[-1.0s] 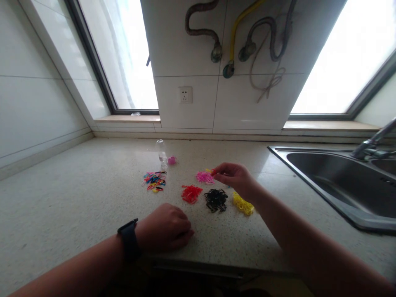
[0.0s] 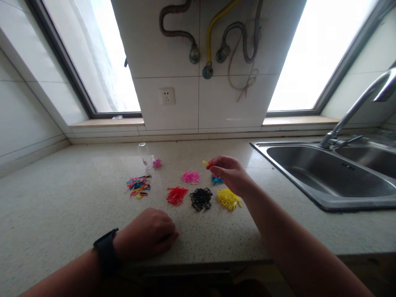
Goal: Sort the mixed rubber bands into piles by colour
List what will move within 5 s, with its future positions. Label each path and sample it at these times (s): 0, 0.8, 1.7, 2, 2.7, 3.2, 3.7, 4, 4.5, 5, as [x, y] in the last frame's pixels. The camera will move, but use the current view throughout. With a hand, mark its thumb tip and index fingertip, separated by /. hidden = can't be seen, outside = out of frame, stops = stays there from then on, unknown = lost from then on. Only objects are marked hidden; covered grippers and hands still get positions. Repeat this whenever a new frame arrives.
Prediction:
yellow rubber band: [205, 163] [207, 162] [206, 165] [206, 165] [195, 174] [192, 174] [185, 165] stops
red rubber band: [209, 166] [211, 165] [210, 168] [210, 168] [199, 174] [197, 175] [199, 172] [201, 168] stops
left hand: [175, 233]/[164, 240] [174, 234]/[164, 241] [188, 203]/[185, 209] [200, 168]/[199, 160] [191, 177]/[192, 174] [189, 174]/[189, 174] [180, 166]/[180, 167] stops
right hand: [210, 169]/[210, 166] [212, 168]/[213, 165] [211, 171]/[211, 167] [211, 171]/[211, 167] [200, 179]/[200, 178] [198, 178]/[198, 177] [199, 173]/[198, 172] [202, 169]/[200, 168] [202, 167]/[200, 167] [203, 166]/[203, 167]

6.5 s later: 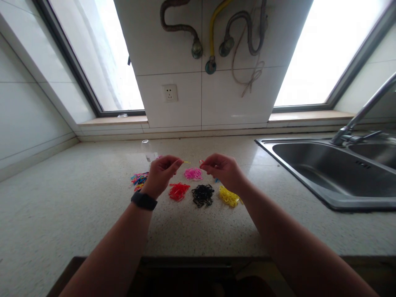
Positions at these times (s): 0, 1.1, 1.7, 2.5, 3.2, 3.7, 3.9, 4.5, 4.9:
yellow rubber band: [186, 162] [191, 165] [191, 165] [183, 156] [185, 157] [184, 158] [186, 159] [192, 160] [206, 164]
red rubber band: [201, 165] [200, 165] [200, 164] [194, 175] [179, 189] hidden hidden hidden hidden
left hand: [182, 161]/[181, 164] [185, 166]/[184, 167] [186, 168]/[187, 166] [179, 159]/[179, 158] [180, 160]/[180, 159] [180, 160]/[181, 159] [181, 161]/[182, 160] [186, 161]/[189, 162] [201, 165]/[201, 167]
right hand: [201, 167]/[203, 167] [202, 167]/[204, 166] [203, 166]/[203, 165] [194, 175]/[194, 175] [181, 200]/[178, 189] [196, 179]/[192, 173] [218, 156]/[214, 155] [232, 153]/[230, 153] [230, 154]/[228, 154]

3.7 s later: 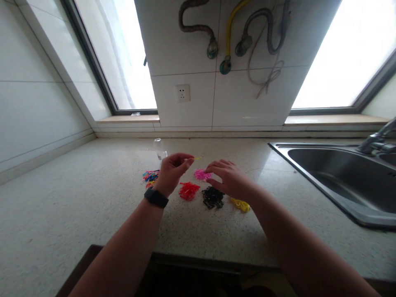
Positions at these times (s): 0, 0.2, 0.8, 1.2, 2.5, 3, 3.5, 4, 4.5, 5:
yellow rubber band: [197, 158] [199, 160] [206, 161] [220, 167] [238, 196] hidden hidden hidden hidden hidden
left hand: [193, 161]/[194, 159] [194, 161]/[195, 161] [199, 162]/[201, 163] [215, 167]/[214, 169] [235, 195]/[236, 192] [195, 174]/[199, 173] [149, 156]/[153, 155] [142, 154]/[147, 154] [139, 153]/[145, 154] [143, 153]/[149, 155]
right hand: [208, 181]/[204, 175] [231, 159]/[227, 157] [244, 156]/[242, 156] [242, 157]/[240, 157] [238, 160]/[236, 160] [239, 160]/[236, 160] [240, 159]/[237, 160] [238, 158]/[236, 157] [185, 170]/[174, 166] [171, 178]/[164, 173]

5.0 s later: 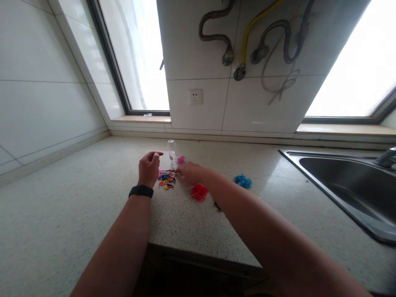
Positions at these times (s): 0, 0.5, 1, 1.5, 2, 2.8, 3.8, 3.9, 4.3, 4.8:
black rubber band: [173, 172] [174, 171] [174, 172] [193, 163] [226, 165] [234, 170] stops
left hand: [159, 153]/[163, 155] [160, 154]/[165, 155] [161, 154]/[166, 156] [162, 154]/[167, 156] [164, 156]/[168, 157] [166, 159]/[170, 158] [168, 159]/[170, 159] stops
right hand: [182, 178]/[175, 174] [183, 178]/[175, 174] [185, 177]/[175, 173] [199, 169]/[194, 165] [229, 166]/[229, 164] [236, 170]/[235, 168] [234, 175]/[234, 171] [234, 176]/[234, 171] [234, 175]/[234, 170] [234, 172]/[233, 169]

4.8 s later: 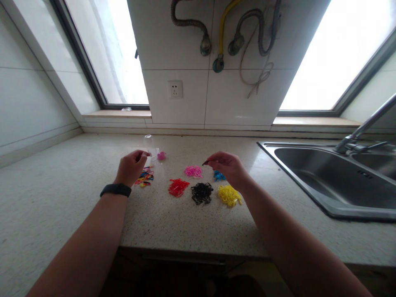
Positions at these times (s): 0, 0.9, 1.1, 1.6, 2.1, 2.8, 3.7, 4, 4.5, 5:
black rubber band: [205, 163] [206, 164] [206, 164] [200, 182] [202, 192] hidden hidden hidden hidden hidden
left hand: [146, 155]/[149, 156] [147, 155]/[150, 156] [147, 155]/[150, 156] [147, 155]/[150, 156] [146, 155]/[150, 156] [146, 155]/[150, 156] [137, 169]/[140, 170] [141, 172]/[142, 170] [145, 169]/[145, 167] [145, 164]/[145, 163]
right hand: [208, 164]/[208, 161] [208, 163]/[207, 162] [208, 163]/[207, 162] [204, 181]/[200, 182] [206, 193]/[202, 194] [207, 177]/[204, 177] [216, 163]/[213, 164] stops

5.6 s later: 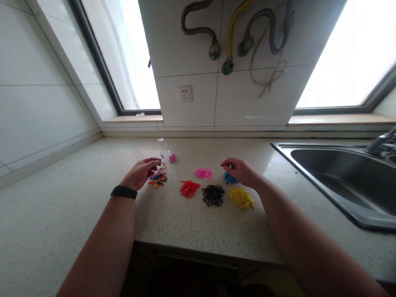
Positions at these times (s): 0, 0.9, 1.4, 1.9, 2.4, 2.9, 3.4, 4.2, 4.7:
blue rubber band: [161, 163] [210, 153] [213, 161] [216, 159] [215, 159] [216, 160] [222, 164] [232, 174] hidden
red rubber band: [163, 163] [213, 152] [216, 160] [223, 156] [228, 151] [228, 150] [229, 150] [236, 145] [234, 147]
left hand: [161, 163]/[161, 162] [208, 151]/[207, 150] [212, 160]/[211, 158] [212, 160]/[211, 159] [213, 160]/[211, 160] [215, 160]/[212, 160] [221, 163]/[219, 163] [229, 178]/[230, 173] [225, 174]/[228, 171]
right hand: [224, 168]/[221, 168] [222, 161]/[220, 159] [217, 164]/[217, 164] [224, 158]/[224, 159] [230, 153]/[229, 156] [230, 153]/[229, 155] [231, 152]/[230, 155] [238, 148]/[236, 151] [236, 149]/[235, 152]

